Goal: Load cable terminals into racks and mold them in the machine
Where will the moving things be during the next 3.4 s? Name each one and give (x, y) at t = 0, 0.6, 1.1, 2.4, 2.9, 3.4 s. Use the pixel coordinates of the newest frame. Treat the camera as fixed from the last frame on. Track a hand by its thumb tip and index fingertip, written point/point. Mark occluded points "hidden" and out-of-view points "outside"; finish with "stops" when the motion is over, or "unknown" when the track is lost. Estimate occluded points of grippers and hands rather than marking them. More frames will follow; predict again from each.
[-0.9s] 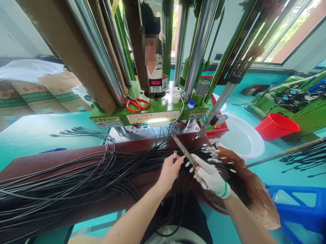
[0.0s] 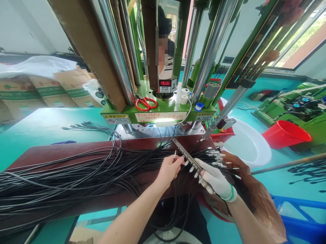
long metal terminal rack: (189, 158) (187, 160) (192, 158) (194, 157) (186, 144) (172, 143)
bunch of black cables with metal terminals: (182, 198) (180, 199) (185, 196) (185, 191) (186, 170) (180, 164)
left hand: (185, 156)/(183, 164) (183, 157)/(181, 164) (171, 148)/(173, 157) (175, 167)/(172, 162) (160, 169)/(161, 171) (160, 161)/(160, 166)
right hand: (203, 171)/(194, 159) (199, 172)/(194, 160) (205, 169)/(196, 157) (209, 169)/(201, 163) (202, 145)/(195, 146) (186, 141)/(182, 142)

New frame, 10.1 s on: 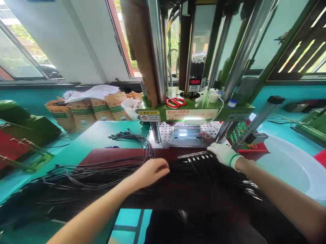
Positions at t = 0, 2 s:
left hand: (168, 170)/(167, 171) (188, 136)/(184, 135)

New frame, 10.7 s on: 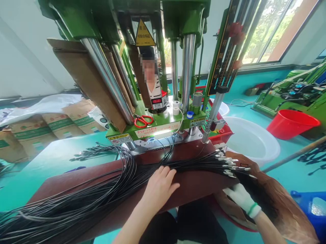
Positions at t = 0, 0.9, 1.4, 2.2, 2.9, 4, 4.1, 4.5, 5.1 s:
bunch of black cables with metal terminals: hidden (187, 158) (206, 185) (211, 184) (213, 196) (209, 185) (209, 189) (205, 204) (198, 197)
left hand: (177, 184)/(177, 173) (179, 159)/(177, 161) (191, 218)/(191, 211) (217, 178)/(216, 185) (224, 179)/(224, 188) (199, 168)/(198, 173) (195, 179)/(196, 184) (215, 204)/(214, 209) (206, 177)/(205, 181)
right hand: (224, 184)/(223, 174) (216, 199)/(203, 184) (206, 171)/(194, 170) (227, 145)/(216, 139) (208, 169)/(195, 163) (217, 171)/(209, 163) (215, 171)/(206, 163) (202, 189)/(191, 176) (195, 175)/(183, 170)

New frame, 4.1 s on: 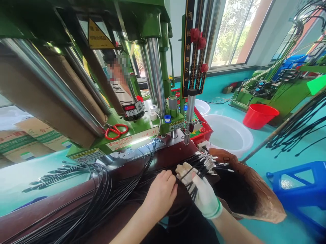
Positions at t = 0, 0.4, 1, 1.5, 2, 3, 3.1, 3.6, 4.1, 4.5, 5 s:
bunch of black cables with metal terminals: (188, 193) (183, 212) (177, 206) (161, 205) (171, 212) (170, 209) (171, 210) (174, 212) (173, 210) (174, 212) (171, 210)
left hand: (175, 185)/(176, 191) (192, 211)/(193, 215) (184, 182)/(184, 186) (161, 173)/(164, 177) (177, 172)/(175, 176) (172, 167)/(173, 174) (173, 167)/(173, 174) (184, 173)/(178, 178) (173, 167)/(172, 173) (178, 171)/(174, 176) (163, 164)/(164, 172)
right hand: (193, 173)/(185, 166) (180, 197)/(169, 184) (172, 183)/(161, 180) (162, 153)/(158, 150) (187, 171)/(187, 171) (187, 168)/(183, 161) (188, 167)/(183, 160) (187, 169)/(181, 162) stops

